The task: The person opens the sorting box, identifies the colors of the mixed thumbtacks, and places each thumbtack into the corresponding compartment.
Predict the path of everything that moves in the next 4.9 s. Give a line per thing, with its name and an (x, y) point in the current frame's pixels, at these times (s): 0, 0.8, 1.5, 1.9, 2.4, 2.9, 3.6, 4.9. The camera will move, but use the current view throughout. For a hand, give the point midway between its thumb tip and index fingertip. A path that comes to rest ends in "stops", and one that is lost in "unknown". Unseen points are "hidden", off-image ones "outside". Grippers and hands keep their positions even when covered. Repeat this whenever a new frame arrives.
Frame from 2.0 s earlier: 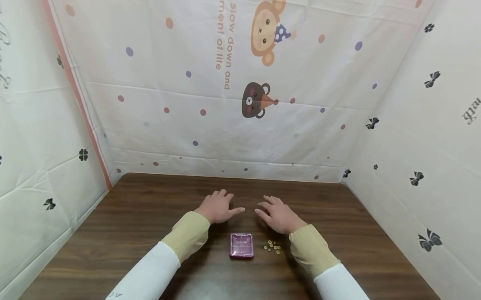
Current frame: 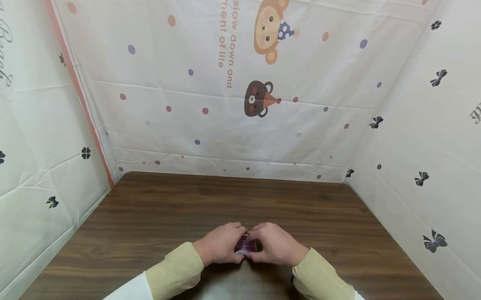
left hand: (245, 250) (246, 248) (247, 239) (247, 239) (249, 246) stops
right hand: (248, 253) (250, 234) (251, 224) (252, 223) (251, 224) (251, 224) (250, 223) (270, 249)

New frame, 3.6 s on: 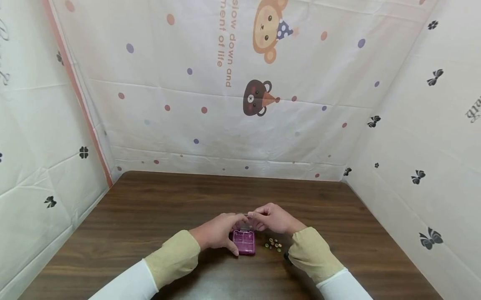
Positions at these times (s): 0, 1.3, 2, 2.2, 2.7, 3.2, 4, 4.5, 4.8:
green thumbtack: (267, 245) (265, 245) (265, 244) (264, 242) (258, 227) (255, 221) (258, 225) (267, 224) (269, 225)
right hand: (249, 222) (269, 247) (271, 246) (269, 246) (260, 230) (256, 226) (262, 230) (272, 231) (272, 231)

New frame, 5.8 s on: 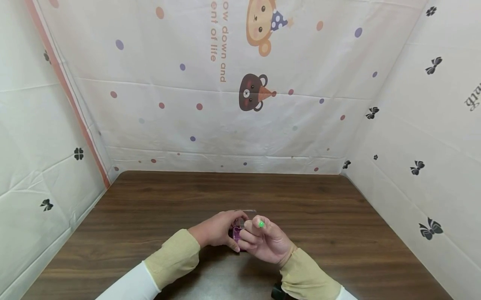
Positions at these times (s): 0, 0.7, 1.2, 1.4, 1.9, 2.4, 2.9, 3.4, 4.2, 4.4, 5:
green thumbtack: (261, 224) (243, 218) (238, 229) hidden hidden hidden hidden (237, 234) stops
white thumbtack: hidden hidden hidden hidden hidden hidden hidden hidden (268, 237) (268, 237) (262, 229)
right hand: (265, 231) (245, 222) (241, 233) (240, 235) (241, 235) (241, 236) (250, 227) (270, 237) (273, 238) (273, 238) (266, 233)

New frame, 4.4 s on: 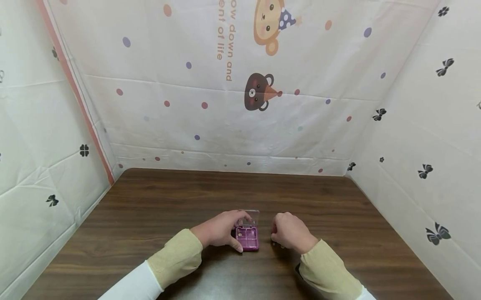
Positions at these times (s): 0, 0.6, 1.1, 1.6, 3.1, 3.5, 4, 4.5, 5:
purple sorting box with clear lid: (247, 238) (247, 239) (248, 239) (247, 239) (241, 235) stops
white thumbtack: (272, 238) (266, 230) (257, 223) (255, 217) (261, 224) (261, 224) (260, 226) (261, 227) (256, 224)
right hand: (277, 239) (270, 234) (260, 228) (258, 221) (265, 232) (265, 233) (262, 234) stops

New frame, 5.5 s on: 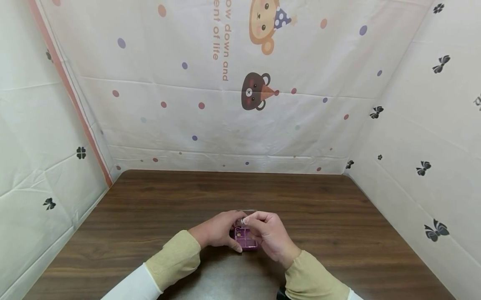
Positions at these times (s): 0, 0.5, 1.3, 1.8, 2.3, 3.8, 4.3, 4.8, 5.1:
white thumbtack: (244, 221) (245, 228) (249, 233) (248, 234) hidden (247, 234) stops
orange thumbtack: hidden hidden hidden hidden hidden (274, 239) (269, 230) (260, 217) (259, 212)
right hand: (246, 225) (247, 232) (251, 237) (249, 237) (250, 235) (278, 242) (272, 234) (261, 221) (261, 215)

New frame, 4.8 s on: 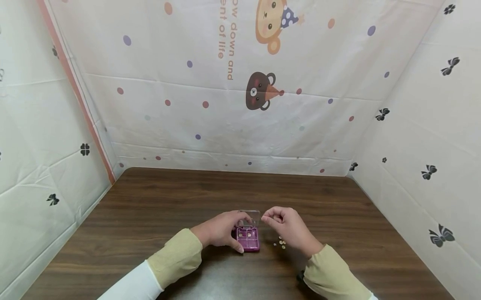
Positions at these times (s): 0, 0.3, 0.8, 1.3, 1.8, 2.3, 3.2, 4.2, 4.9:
purple sorting box with clear lid: (248, 239) (248, 239) (248, 239) (248, 239) (245, 239) (242, 237) (240, 234) (242, 237) (245, 241)
orange thumbtack: (262, 217) (262, 213) (261, 210) (263, 209) (264, 217) (262, 224) (261, 226) (242, 222) (239, 232)
right hand: (264, 222) (264, 216) (263, 213) (270, 218) (269, 224) (267, 231) (266, 234) (244, 227) (242, 236)

